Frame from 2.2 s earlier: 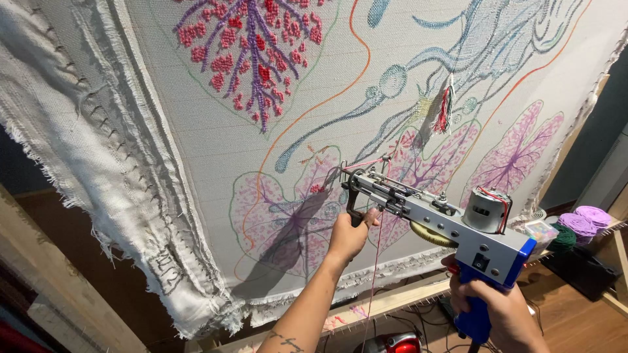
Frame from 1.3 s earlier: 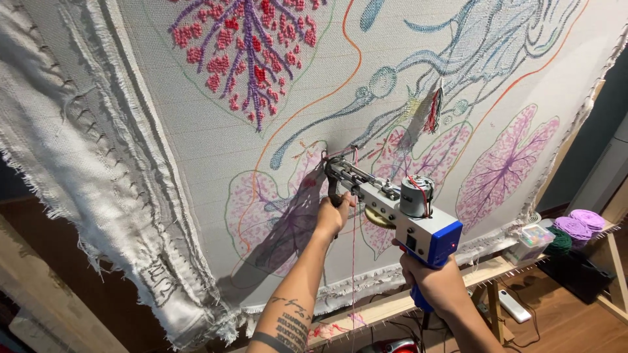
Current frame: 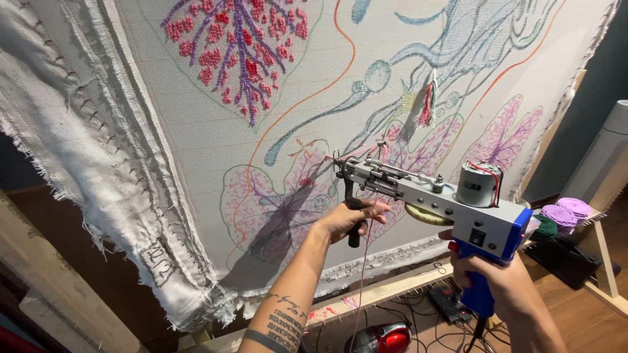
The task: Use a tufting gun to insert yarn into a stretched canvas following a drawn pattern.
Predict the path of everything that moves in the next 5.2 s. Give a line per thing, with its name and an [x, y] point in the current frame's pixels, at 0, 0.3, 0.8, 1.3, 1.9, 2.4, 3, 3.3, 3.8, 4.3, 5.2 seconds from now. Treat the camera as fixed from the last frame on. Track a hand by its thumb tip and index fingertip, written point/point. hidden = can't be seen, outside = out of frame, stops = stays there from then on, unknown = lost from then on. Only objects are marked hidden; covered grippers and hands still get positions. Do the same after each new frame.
blue and silver tufting gun: [444, 208] [459, 212] [463, 215] [452, 221] [451, 224] [451, 222] [455, 222] [454, 222] [451, 220] [435, 211] [407, 201]
pink yarn strand: [366, 250] [380, 253] [388, 254] [380, 262] [370, 268] [378, 265] [380, 264] [380, 264] [373, 264] [371, 255] [357, 243]
left hand: [379, 209]/[386, 210] [390, 208]/[398, 213] [396, 208]/[401, 209] [386, 225]/[391, 226] [376, 246]/[381, 247] [383, 223]/[388, 224] [387, 223]/[393, 224] [387, 223]/[393, 226] [382, 233]/[381, 239] [382, 214]/[378, 220] [364, 202]/[367, 202]
right hand: [462, 260]/[449, 235] [481, 274]/[474, 241] [487, 278]/[474, 242] [481, 280]/[459, 260] [484, 283]/[456, 263] [483, 281]/[457, 260] [487, 287]/[461, 263] [482, 287]/[458, 259] [481, 279]/[461, 261] [460, 267]/[438, 245] [424, 256]/[409, 231]

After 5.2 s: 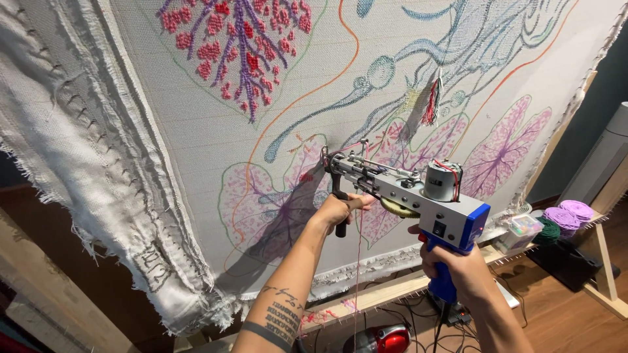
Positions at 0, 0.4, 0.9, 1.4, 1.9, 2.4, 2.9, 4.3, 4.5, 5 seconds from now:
blue and silver tufting gun: [412, 201] [397, 192] [391, 185] [406, 188] [459, 205] [475, 205] [477, 211] [475, 222] [475, 223] [468, 231]
pink yarn strand: [359, 243] [353, 236] [353, 228] [350, 227] [383, 242] [388, 242] [405, 241] [406, 250] [406, 251] [398, 258]
left hand: [368, 201]/[371, 201] [359, 189]/[357, 194] [356, 183]/[354, 185] [365, 188]/[365, 187] [396, 197]/[401, 200] [399, 191]/[400, 188] [337, 163]/[344, 164] [337, 166]/[332, 152] [334, 154]/[328, 153] [344, 181]/[348, 184]
right hand: [429, 258]/[414, 232] [407, 242]/[397, 224] [398, 233]/[392, 217] [419, 243]/[406, 214] [486, 263]/[466, 232] [490, 274]/[467, 233] [493, 279]/[471, 241] [495, 293]/[481, 276] [495, 295]/[481, 273] [488, 300]/[487, 288]

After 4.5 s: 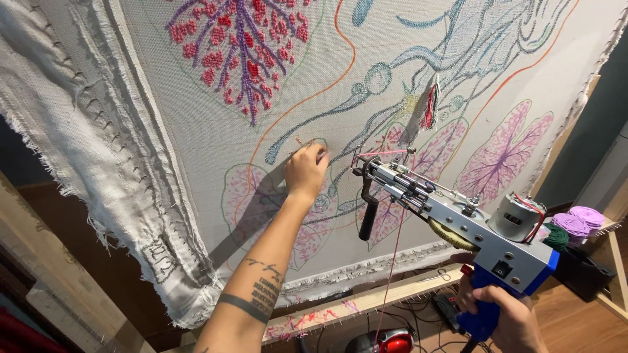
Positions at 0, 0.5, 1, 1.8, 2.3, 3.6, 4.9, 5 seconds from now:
blue and silver tufting gun: [463, 224] [456, 231] [445, 250] [431, 241] [416, 215] [381, 182] [437, 201] [437, 200]
pink yarn strand: [395, 250] [388, 256] [368, 272] [369, 270] [360, 254] [346, 228] [362, 246] [361, 245]
left hand: [328, 155]/[322, 154] [335, 180]/[340, 184] [376, 233]/[377, 241] [370, 230]/[370, 228] [360, 208]/[360, 211] [347, 179]/[347, 175] [376, 209]/[371, 214] [375, 209]/[369, 213]
right hand: [480, 294]/[467, 273] [473, 299]/[472, 288] [470, 314]/[445, 282] [452, 310]/[445, 283] [433, 279]/[421, 245] [383, 232]/[378, 215] [455, 271]/[434, 237] [452, 269]/[434, 237]

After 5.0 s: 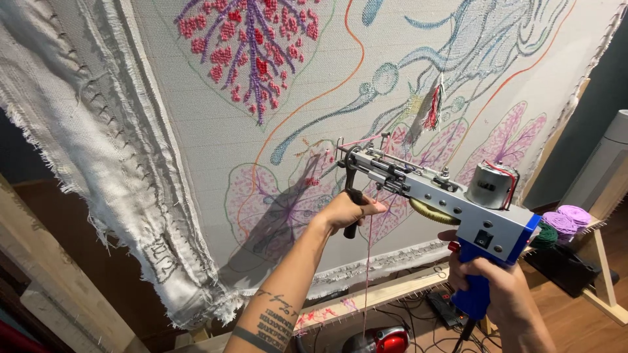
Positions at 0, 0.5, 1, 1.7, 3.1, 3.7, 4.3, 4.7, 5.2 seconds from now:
blue and silver tufting gun: [446, 201] [451, 201] [434, 201] [436, 204] [388, 179] [416, 186] [453, 197] [436, 201] [418, 192]
pink yarn strand: [369, 247] [370, 245] [366, 249] [366, 248] [345, 225] [359, 235] [378, 246] [367, 251] [363, 244]
left hand: [383, 210]/[377, 215] [386, 208]/[383, 208] [380, 208]/[379, 212] [382, 210]/[381, 212] [357, 180]/[358, 180] [370, 185]/[373, 187] [391, 197]/[393, 201] [382, 214]/[375, 219] [375, 198]/[372, 203]
right hand: [466, 268]/[446, 237] [471, 267]/[447, 234] [456, 261]/[432, 236] [461, 263]/[436, 237] [397, 225]/[390, 209] [432, 243]/[419, 217] [481, 265]/[457, 232] [463, 260]/[440, 237] [435, 249]/[418, 224]

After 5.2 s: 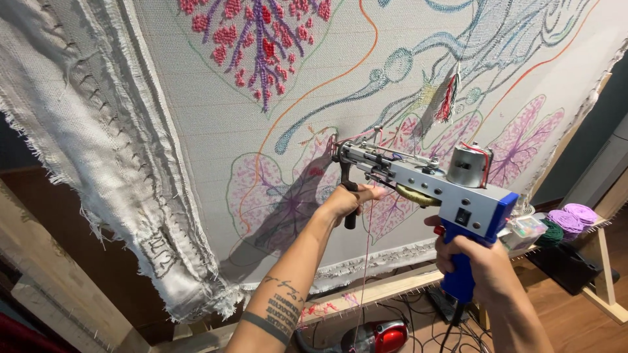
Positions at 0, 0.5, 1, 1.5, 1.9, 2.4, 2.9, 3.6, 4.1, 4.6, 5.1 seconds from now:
blue and silver tufting gun: [430, 188] [402, 175] [409, 171] [459, 200] [472, 211] [481, 206] [478, 208] [478, 206] [475, 210] [471, 207] [476, 224]
pink yarn strand: [368, 240] [356, 226] [368, 224] [388, 245] [404, 247] [418, 248] [415, 250] [416, 250] [412, 251] [408, 248] [409, 257]
left hand: [383, 193]/[379, 198] [366, 174]/[365, 178] [369, 174]/[370, 175] [398, 197]/[399, 201] [405, 202]/[404, 198] [345, 164]/[333, 161] [331, 157]/[330, 158] [338, 158]/[332, 152] [330, 150]/[328, 152] [338, 132]/[341, 138] [334, 186]/[344, 165]
right hand: [447, 251]/[429, 223] [411, 229]/[402, 212] [421, 228]/[408, 209] [481, 275]/[459, 239] [490, 287]/[473, 244] [491, 281]/[466, 244] [489, 285]/[465, 249] [489, 283]/[464, 246] [485, 288]/[466, 252] [482, 285]/[469, 253] [492, 300]/[473, 267]

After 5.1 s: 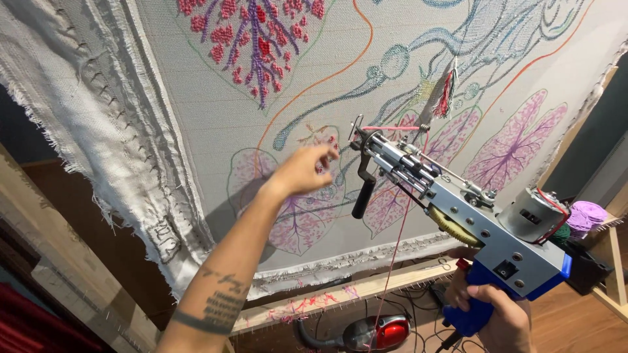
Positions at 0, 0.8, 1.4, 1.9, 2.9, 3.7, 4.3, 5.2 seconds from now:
blue and silver tufting gun: [463, 216] [450, 267] [450, 271] [452, 273] [444, 256] [451, 245] [447, 205] [425, 188]
pink yarn strand: [397, 247] [365, 292] [355, 295] [364, 298] [360, 292] [358, 283] [374, 242] [363, 233]
left hand: [326, 177]/[337, 157] [371, 258]/[375, 257] [362, 276]/[362, 271] [374, 254]/[378, 261] [373, 248]/[372, 258] [372, 237]/[367, 250] [378, 192]/[375, 203] [367, 180]/[363, 194]
right hand: [475, 290]/[459, 258] [476, 331]/[443, 298] [476, 334]/[451, 299] [476, 334]/[445, 305] [477, 319]/[447, 291] [480, 306]/[449, 276] [463, 272]/[445, 238] [439, 249]/[423, 223]

